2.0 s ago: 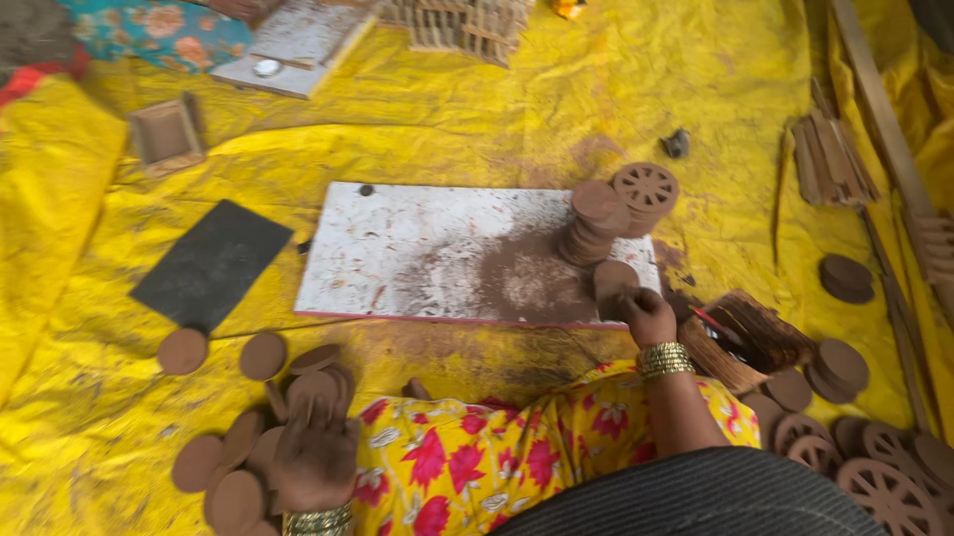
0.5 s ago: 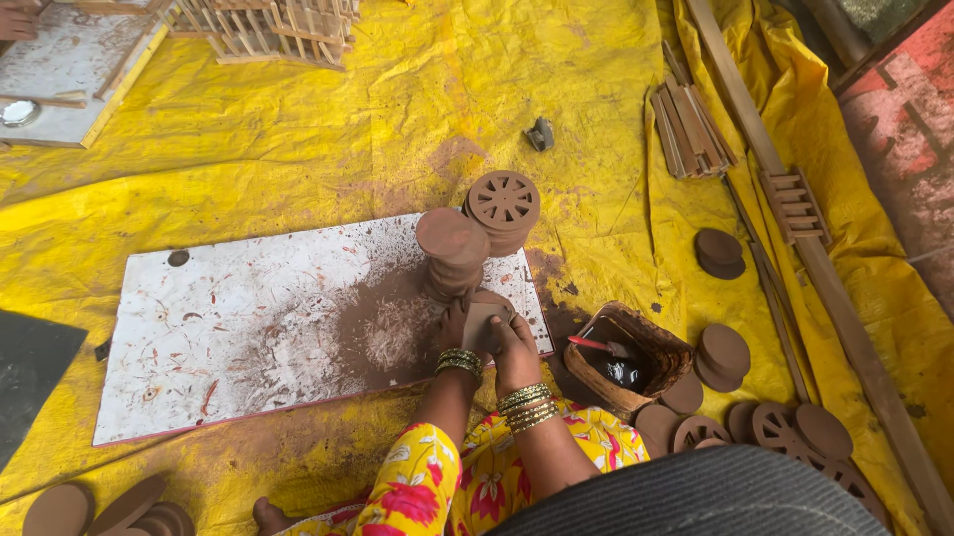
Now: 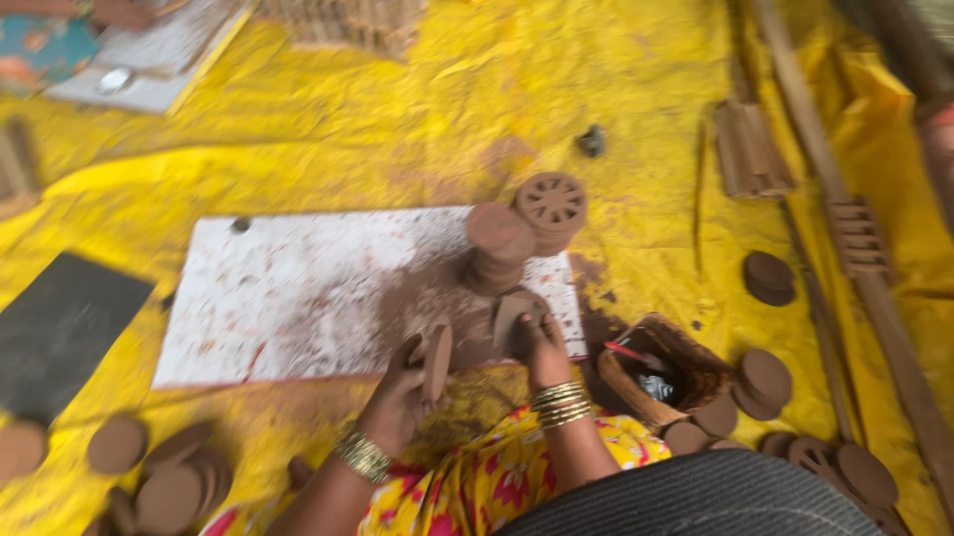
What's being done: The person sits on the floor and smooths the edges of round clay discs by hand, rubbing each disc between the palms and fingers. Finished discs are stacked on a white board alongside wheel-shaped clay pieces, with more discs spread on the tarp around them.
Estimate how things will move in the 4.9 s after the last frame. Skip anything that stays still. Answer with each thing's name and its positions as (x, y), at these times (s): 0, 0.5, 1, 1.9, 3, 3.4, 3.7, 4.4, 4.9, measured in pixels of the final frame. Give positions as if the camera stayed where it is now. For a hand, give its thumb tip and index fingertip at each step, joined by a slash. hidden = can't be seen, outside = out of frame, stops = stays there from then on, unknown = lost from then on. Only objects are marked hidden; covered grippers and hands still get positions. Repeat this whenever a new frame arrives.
round brown clay disc: (437, 362) (427, 368) (429, 364) (425, 378) (431, 383) (429, 378) (425, 382) (413, 378) (418, 379)
small piece of sandpaper: (513, 322) (483, 356) (433, 382) (424, 402) (429, 407) (435, 389) (439, 375) (433, 389) (440, 370)
left hand: (422, 368)/(423, 336) (423, 360)/(430, 350) (407, 351)/(422, 344) (404, 363)/(423, 365) (412, 362)/(435, 362) (409, 360)/(429, 356) (402, 363)/(416, 349) (393, 361)/(403, 346) (396, 361)/(409, 346)
right hand: (528, 316)/(526, 307) (487, 350)/(498, 348) (444, 401)/(433, 363) (444, 422)/(425, 386) (442, 423)/(422, 383) (442, 420)/(432, 389) (447, 418)/(433, 376) (445, 429)/(433, 385) (449, 403)/(434, 370)

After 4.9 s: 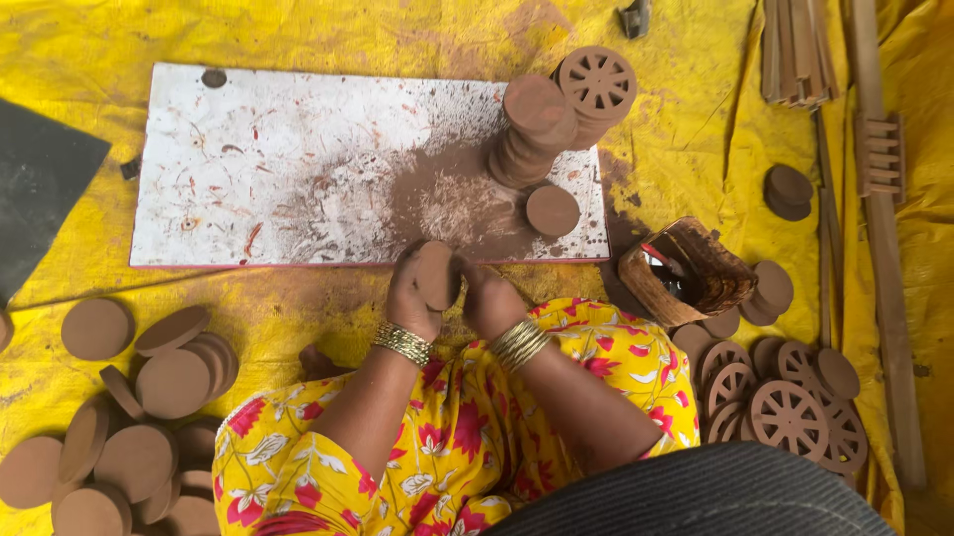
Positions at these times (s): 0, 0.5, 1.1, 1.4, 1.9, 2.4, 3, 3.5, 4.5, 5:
small piece of sandpaper: (459, 268) (433, 300) (455, 279) (426, 306) (442, 290) (463, 269) (473, 261) (470, 266) (429, 301) (436, 298)
left hand: (411, 256)/(424, 241) (407, 242)/(427, 240) (418, 257)/(443, 253) (409, 251)/(434, 252) (420, 260)/(439, 252) (430, 258)/(453, 262) (412, 252)/(432, 229) (417, 249)/(438, 234) (415, 249)/(444, 245) (418, 253)/(446, 256)
right hand: (468, 301)/(453, 267) (458, 326)/(435, 289) (457, 315)/(451, 282) (452, 322)/(435, 286) (455, 314)/(446, 288) (449, 295)/(454, 259) (483, 271)/(479, 239) (461, 261)/(471, 243) (442, 297)/(432, 270) (440, 292)/(431, 270)

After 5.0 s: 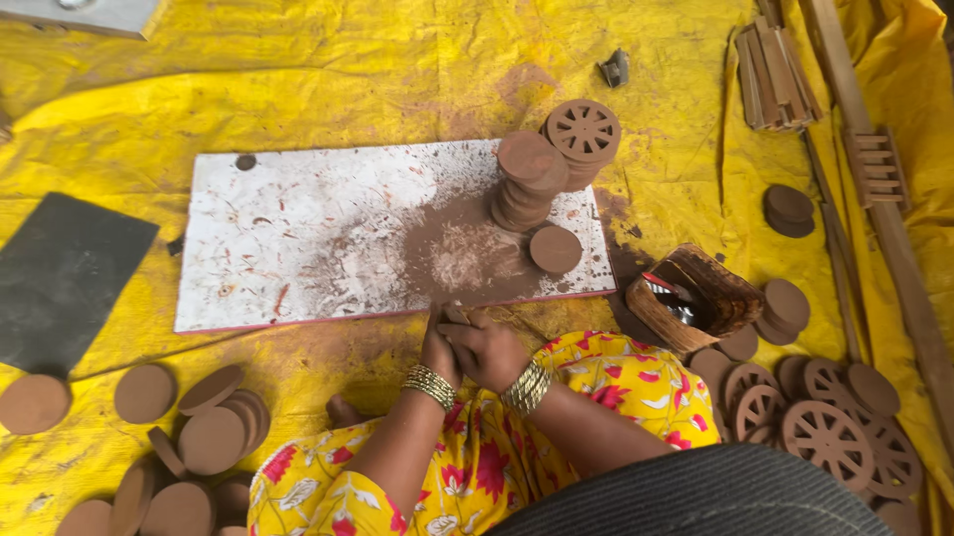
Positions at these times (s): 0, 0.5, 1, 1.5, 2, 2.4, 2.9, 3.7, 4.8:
round brown clay disc: (455, 316) (446, 312) (427, 312) (438, 313) (450, 317) (477, 355) (444, 327) (444, 307) (464, 331)
small piece of sandpaper: (455, 342) (444, 335) (436, 344) (448, 325) (458, 336) (485, 331) (455, 339) (465, 335) (487, 306)
left hand: (436, 301)/(463, 302) (438, 296)/(441, 299) (418, 284)/(464, 308) (434, 295)/(460, 312) (448, 298)/(455, 309) (470, 311)/(475, 312) (438, 295)/(469, 306) (412, 288)/(443, 290) (456, 300)/(460, 292)
right hand: (458, 337)/(448, 316) (466, 366)/(446, 304) (435, 365)/(437, 312) (449, 332)/(446, 294) (454, 331)/(461, 294) (479, 302)/(481, 281) (457, 331)/(462, 292) (455, 340)/(473, 287) (479, 321)/(474, 280)

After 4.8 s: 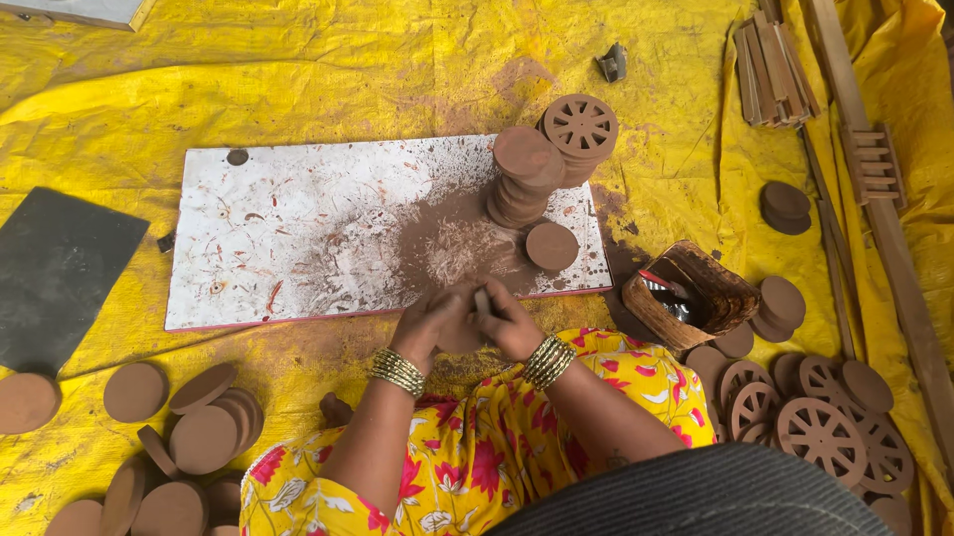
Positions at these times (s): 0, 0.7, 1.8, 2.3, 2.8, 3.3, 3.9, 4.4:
round brown clay disc: (459, 328) (443, 301) (443, 305) (490, 376) (456, 322) (474, 344) (426, 317) (468, 335)
small piece of sandpaper: (481, 302) (469, 303) (469, 311) (478, 318) (477, 304) (482, 290) (483, 283) (484, 277)
left hand: (450, 297)/(455, 289) (424, 286)/(428, 282) (431, 289)/(444, 283) (490, 343)/(495, 333) (450, 301)/(454, 296) (468, 314)/(483, 315) (410, 294)/(438, 279) (444, 304)/(473, 289)
right hand: (473, 318)/(469, 277) (462, 311)/(484, 261) (462, 319)/(468, 272) (472, 315)/(465, 299) (472, 300)/(484, 272) (481, 289)/(474, 279) (436, 351)/(445, 292) (477, 280)/(485, 249)

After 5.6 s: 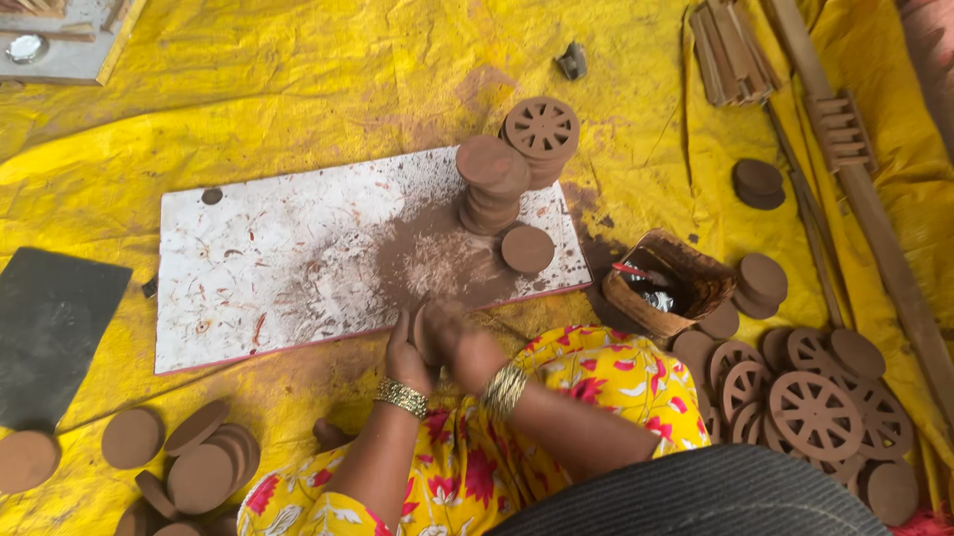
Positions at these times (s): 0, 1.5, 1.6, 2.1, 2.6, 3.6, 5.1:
round brown clay disc: (426, 333) (428, 328) (433, 321) (435, 321) (440, 329) (421, 319) outside
small piece of sandpaper: (443, 320) (436, 331) (421, 363) (426, 348) (465, 311) (486, 288) (476, 307)
left hand: (399, 310)/(427, 295) (391, 308)/(430, 295) (394, 308)/(432, 295) (399, 313)/(429, 301) (404, 313)/(436, 306) (401, 313)/(399, 295) outside
right hand: (441, 360)/(422, 323) (452, 333)/(442, 321) (439, 349)/(428, 337) (444, 334)/(436, 325) (455, 319)/(452, 303) (484, 289)/(482, 270) (470, 298)/(471, 287)

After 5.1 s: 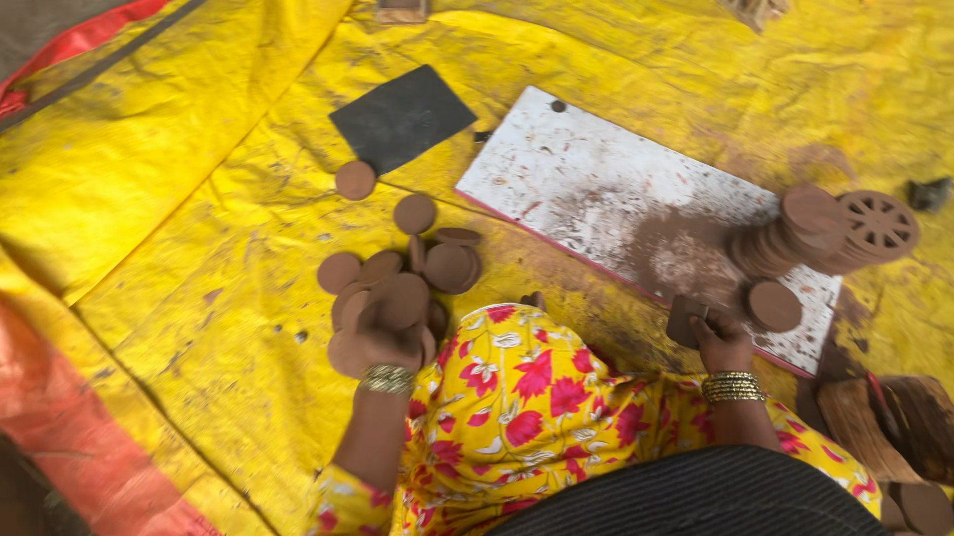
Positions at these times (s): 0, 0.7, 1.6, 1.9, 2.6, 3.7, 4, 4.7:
round brown clay disc: (400, 302) (366, 357) hidden hidden hidden hidden hidden hidden
round brown clay disc: (774, 305) (774, 305) (774, 305) (779, 299) (694, 297) (653, 300) (662, 309) (655, 304)
small piece of sandpaper: (687, 320) (692, 338) (753, 311) (753, 313) (730, 299) (671, 298) (694, 310) (689, 296)
left hand: (380, 302)/(395, 278) (458, 296)/(473, 300) (697, 307)/(700, 310) (730, 289)/(724, 285) (690, 263)/(708, 277) (659, 271)/(679, 280) (651, 278)/(675, 284) (646, 276)/(666, 282)
right hand: (690, 309)/(694, 303) (688, 324)/(698, 314) (776, 287)/(777, 286) (778, 288)/(787, 284) (748, 275)/(734, 281) (679, 321)/(687, 281) (693, 315)/(699, 279) (679, 324)/(697, 280)

